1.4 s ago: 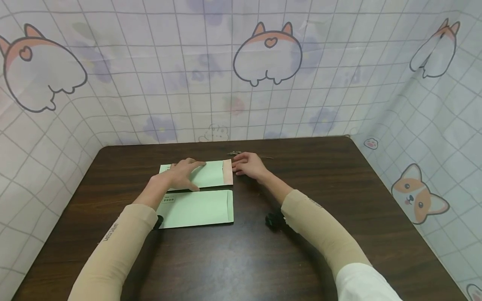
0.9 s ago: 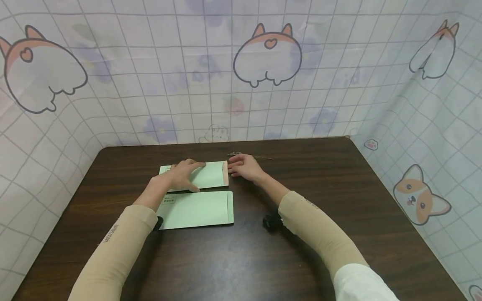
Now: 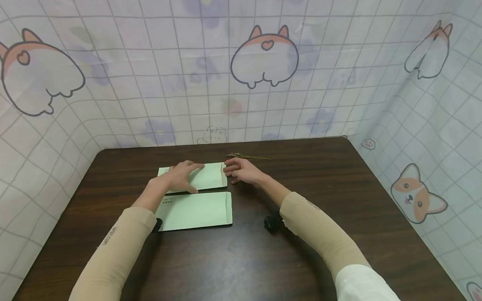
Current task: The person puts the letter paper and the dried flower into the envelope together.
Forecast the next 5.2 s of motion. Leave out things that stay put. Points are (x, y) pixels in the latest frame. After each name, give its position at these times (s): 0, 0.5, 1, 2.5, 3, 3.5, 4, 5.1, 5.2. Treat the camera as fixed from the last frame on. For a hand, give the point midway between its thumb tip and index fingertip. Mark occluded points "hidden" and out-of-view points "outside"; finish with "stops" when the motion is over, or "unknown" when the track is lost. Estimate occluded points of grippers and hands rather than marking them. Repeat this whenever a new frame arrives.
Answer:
dried flower sprig: (247, 156) (247, 156) (247, 156) (247, 156) (250, 156) (246, 164) (241, 170) (227, 173) (227, 173)
right hand: (227, 167) (226, 167) (242, 165) (268, 160) (270, 162) (269, 165) (263, 168) (244, 170) (243, 170)

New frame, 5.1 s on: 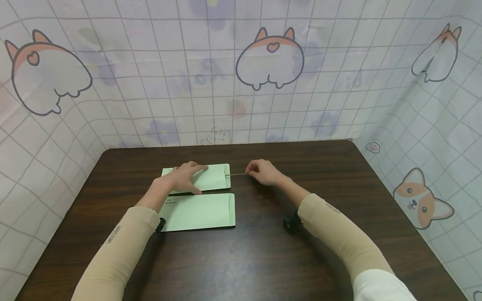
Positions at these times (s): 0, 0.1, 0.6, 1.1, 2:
right hand: (247, 172) (246, 171) (241, 172) (236, 172) (229, 172)

